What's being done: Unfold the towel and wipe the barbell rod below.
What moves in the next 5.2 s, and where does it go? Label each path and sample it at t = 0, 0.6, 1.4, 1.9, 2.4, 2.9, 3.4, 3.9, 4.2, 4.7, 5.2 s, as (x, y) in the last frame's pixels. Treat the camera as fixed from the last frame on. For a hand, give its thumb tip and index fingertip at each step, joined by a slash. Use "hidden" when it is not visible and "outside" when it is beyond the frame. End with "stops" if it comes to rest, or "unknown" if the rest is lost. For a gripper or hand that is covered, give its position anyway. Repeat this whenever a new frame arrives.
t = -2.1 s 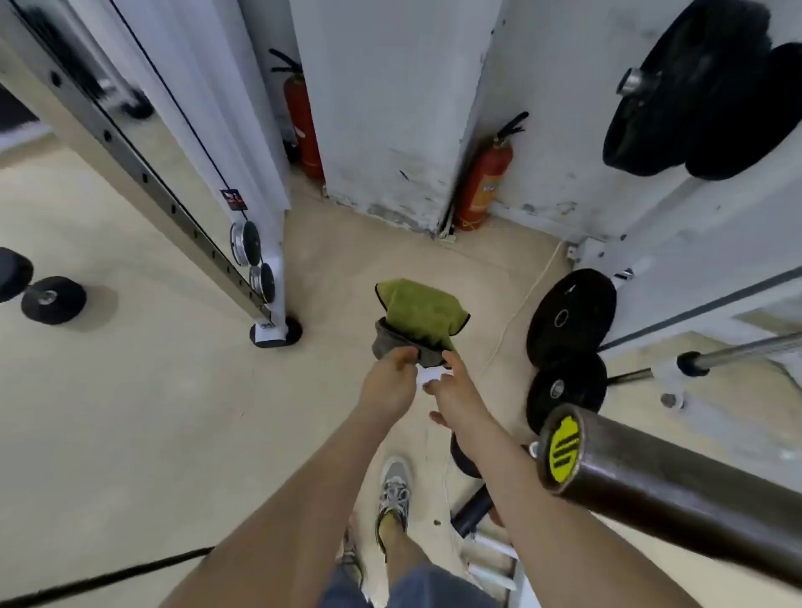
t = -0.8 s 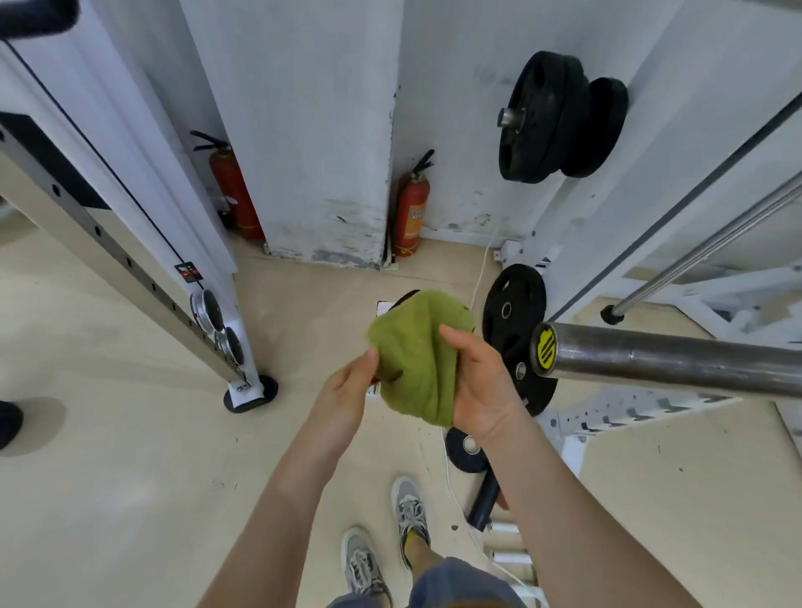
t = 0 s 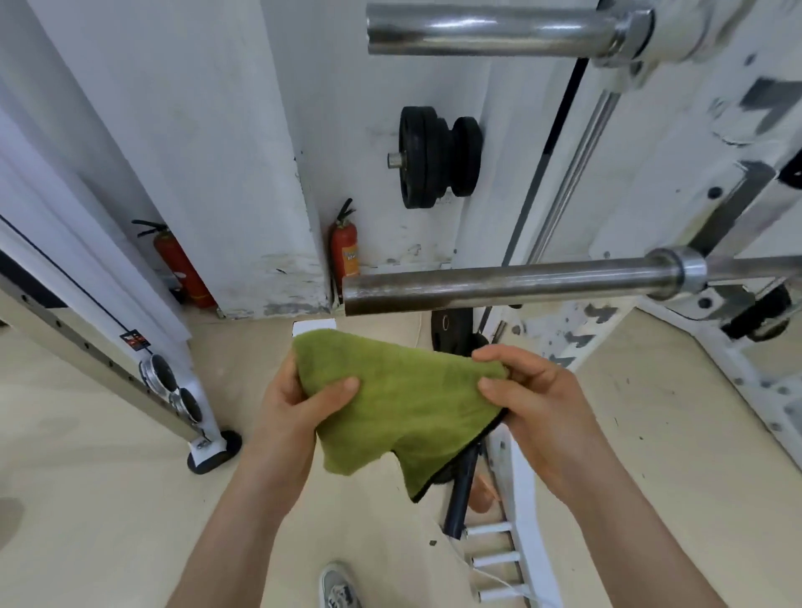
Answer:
green and gray towel: (399, 404) (565, 515) (479, 337) (711, 372) outside outside outside outside outside outside outside
left hand: (359, 388)/(350, 351) (452, 427)/(423, 376) (395, 350)/(383, 378) (637, 272)/(662, 299) outside outside outside outside outside outside outside
right hand: (471, 392)/(471, 363) (684, 401)/(677, 303) (533, 174)/(555, 226) outside outside outside outside outside outside outside outside

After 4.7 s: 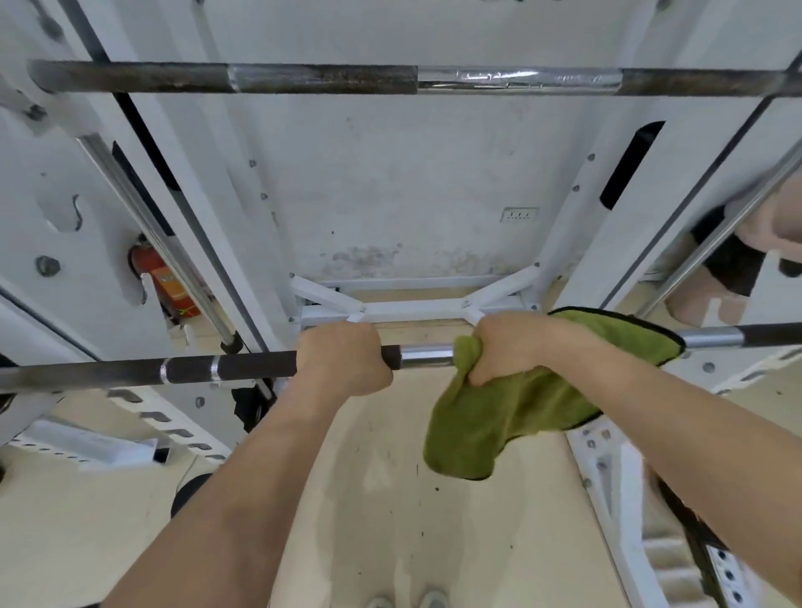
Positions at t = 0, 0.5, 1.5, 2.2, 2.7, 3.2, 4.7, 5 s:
green and gray towel: (539, 391) (476, 377) (579, 405) (661, 384) (652, 367) (587, 393) (759, 378) (735, 354)
left hand: (369, 366)/(359, 366) (359, 367)/(362, 368) (381, 365)/(377, 362) (492, 362)/(496, 345) (598, 319)/(578, 346) (538, 324)/(529, 328) (728, 381)/(715, 324) (672, 376)/(684, 351)
right hand: (465, 382)/(485, 374) (401, 396)/(407, 386) (537, 369)/(561, 361) (591, 378)/(605, 366) (604, 376)/(615, 335) (536, 359)/(538, 350) (784, 350)/(776, 336) (739, 357)/(716, 316)

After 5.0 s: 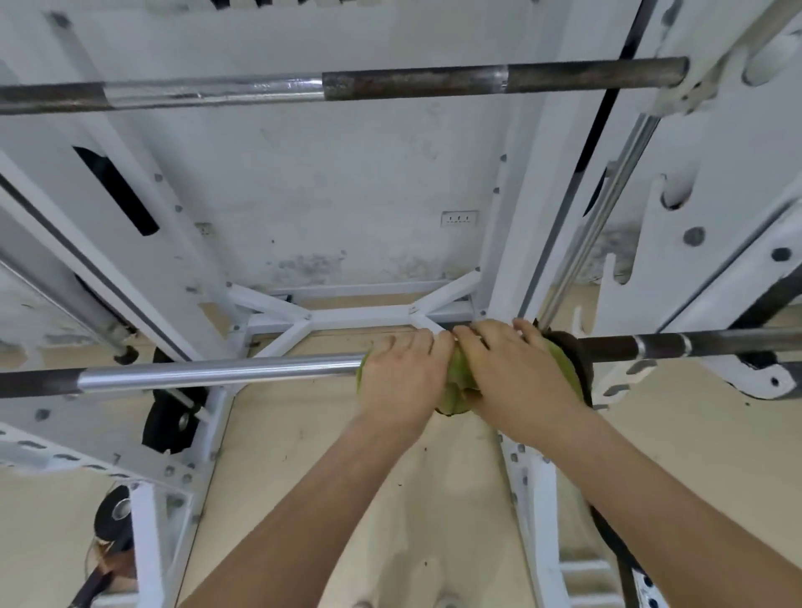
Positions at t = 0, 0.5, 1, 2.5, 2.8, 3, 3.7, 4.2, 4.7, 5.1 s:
green and gray towel: (470, 374) (497, 388) (524, 385) (591, 377) (707, 368) outside outside outside (800, 348) outside
left hand: (406, 397)/(422, 370) (507, 364)/(502, 342) (445, 384)/(439, 363) (535, 332)/(507, 368) (541, 327)/(511, 354) (606, 329)/(576, 349) (654, 339)/(621, 369) (670, 321)/(659, 324) (671, 322)/(664, 355) (678, 322)/(679, 356)
right hand: (466, 377)/(459, 332) (536, 388)/(539, 340) (450, 391)/(460, 331) (586, 367)/(578, 338) (746, 345)/(706, 320) outside outside outside (798, 313)/outside outside

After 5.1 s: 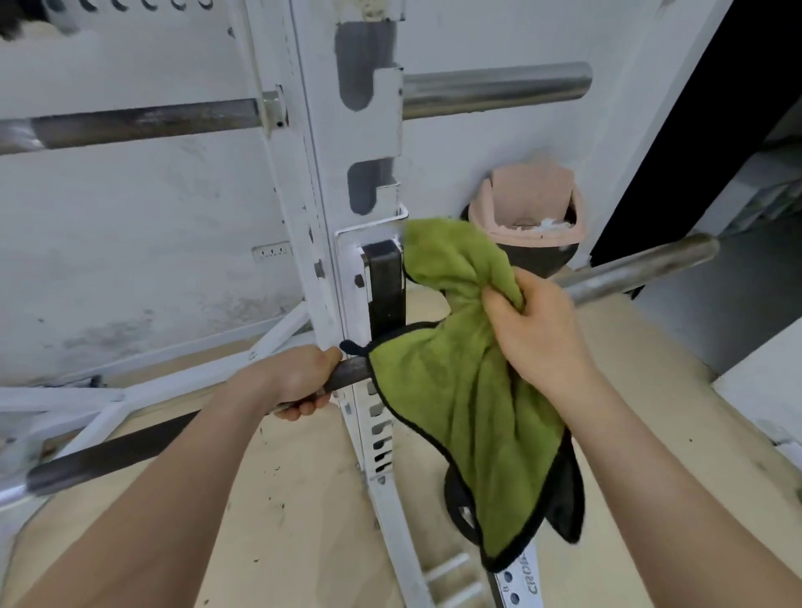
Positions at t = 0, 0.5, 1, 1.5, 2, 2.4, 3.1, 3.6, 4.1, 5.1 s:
green and gray towel: (482, 389) (439, 345) (534, 327) (524, 323) (536, 389) (532, 414) (534, 327) (538, 324) (520, 355) (559, 309)
left hand: (335, 353)/(326, 393) (327, 385)/(310, 422) (360, 353)/(353, 386) (362, 359)/(357, 348) (355, 372)/(361, 339) (358, 362)/(369, 331) (501, 365)/(504, 306) (526, 347)/(500, 302) (514, 337)/(495, 308) (511, 336)/(488, 312)
right hand: (487, 289)/(483, 304) (432, 284)/(436, 286) (562, 287)/(559, 294) (439, 293)/(448, 301) (536, 269)/(526, 263) (572, 396)/(557, 367) (573, 298)/(560, 282) (513, 268)/(524, 291) (526, 320)/(521, 290) (541, 233)/(553, 271)

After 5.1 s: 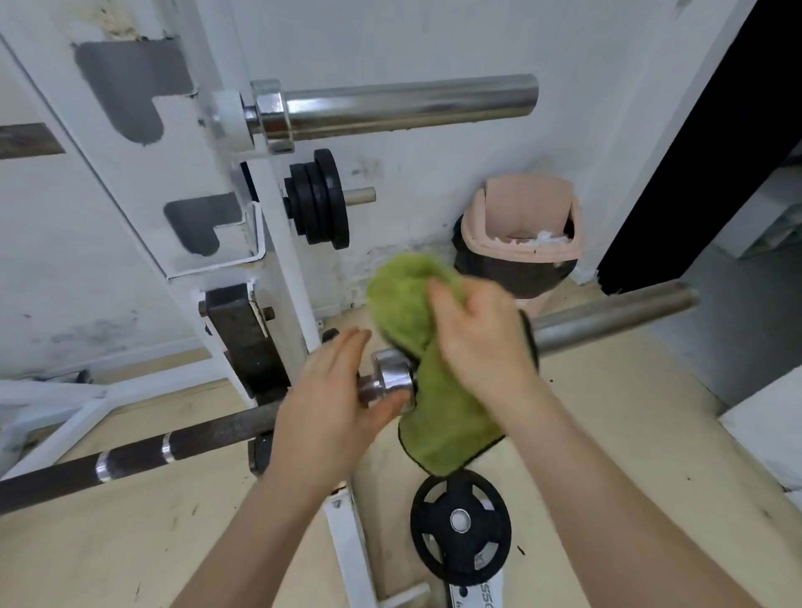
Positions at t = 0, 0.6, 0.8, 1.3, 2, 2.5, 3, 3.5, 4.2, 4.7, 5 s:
green and gray towel: (445, 370) (462, 375) (445, 370) (441, 391) (530, 365) (547, 335) (613, 316) (636, 378) (555, 449) (542, 363) (547, 354)
left hand: (399, 393)/(383, 360) (426, 392)/(396, 343) (424, 412)/(402, 344) (413, 341)/(416, 344) (488, 376)/(466, 350) (506, 357)/(479, 353) (514, 337)/(484, 350) (471, 328)/(464, 316) (458, 320)/(485, 336) (413, 338)/(429, 344) (405, 343)/(406, 354)
right hand: (432, 279)/(441, 324) (434, 275)/(439, 306) (426, 320)/(436, 323) (429, 337)/(439, 356) (557, 313)/(555, 313) (530, 321)/(527, 325) (577, 308)/(577, 301) (574, 285)/(577, 301) (579, 331)/(547, 319) (424, 350)/(438, 334) (501, 329)/(508, 346)

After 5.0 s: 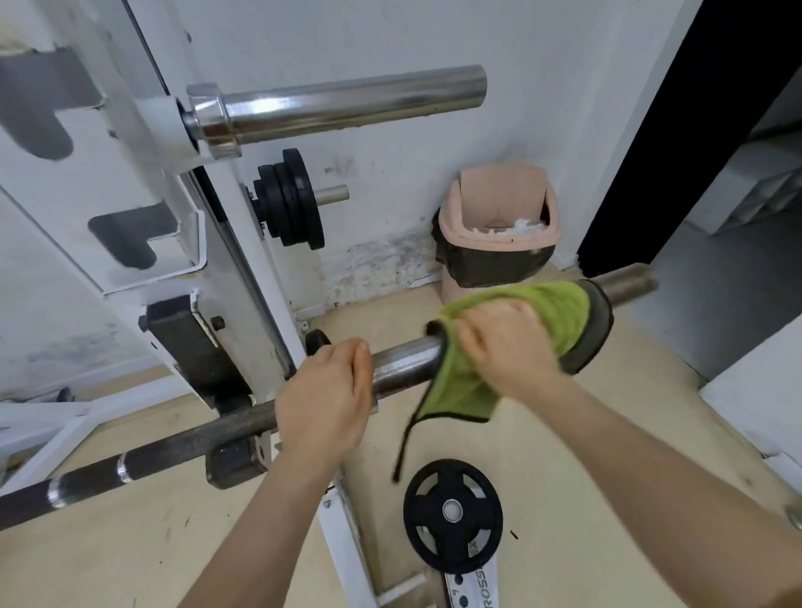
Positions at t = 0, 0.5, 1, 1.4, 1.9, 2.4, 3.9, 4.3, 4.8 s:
green and gray towel: (508, 345) (509, 350) (564, 330) (595, 333) (591, 301) (717, 348) (376, 407) (412, 353) (343, 381)
left hand: (362, 344)/(367, 354) (390, 335)/(370, 376) (443, 334)/(433, 342) (506, 307)/(487, 318) (532, 314)/(499, 332) (532, 304)/(497, 327) (344, 338)/(350, 315) (351, 368)/(361, 335) (325, 384)/(323, 387)
right hand: (460, 322)/(471, 339) (437, 326)/(454, 343) (481, 313)/(486, 337) (616, 264)/(609, 277) (655, 256)/(602, 267) (750, 316)/(760, 310) (388, 357)/(371, 370) (404, 242)/(403, 263) (337, 321)/(352, 347)

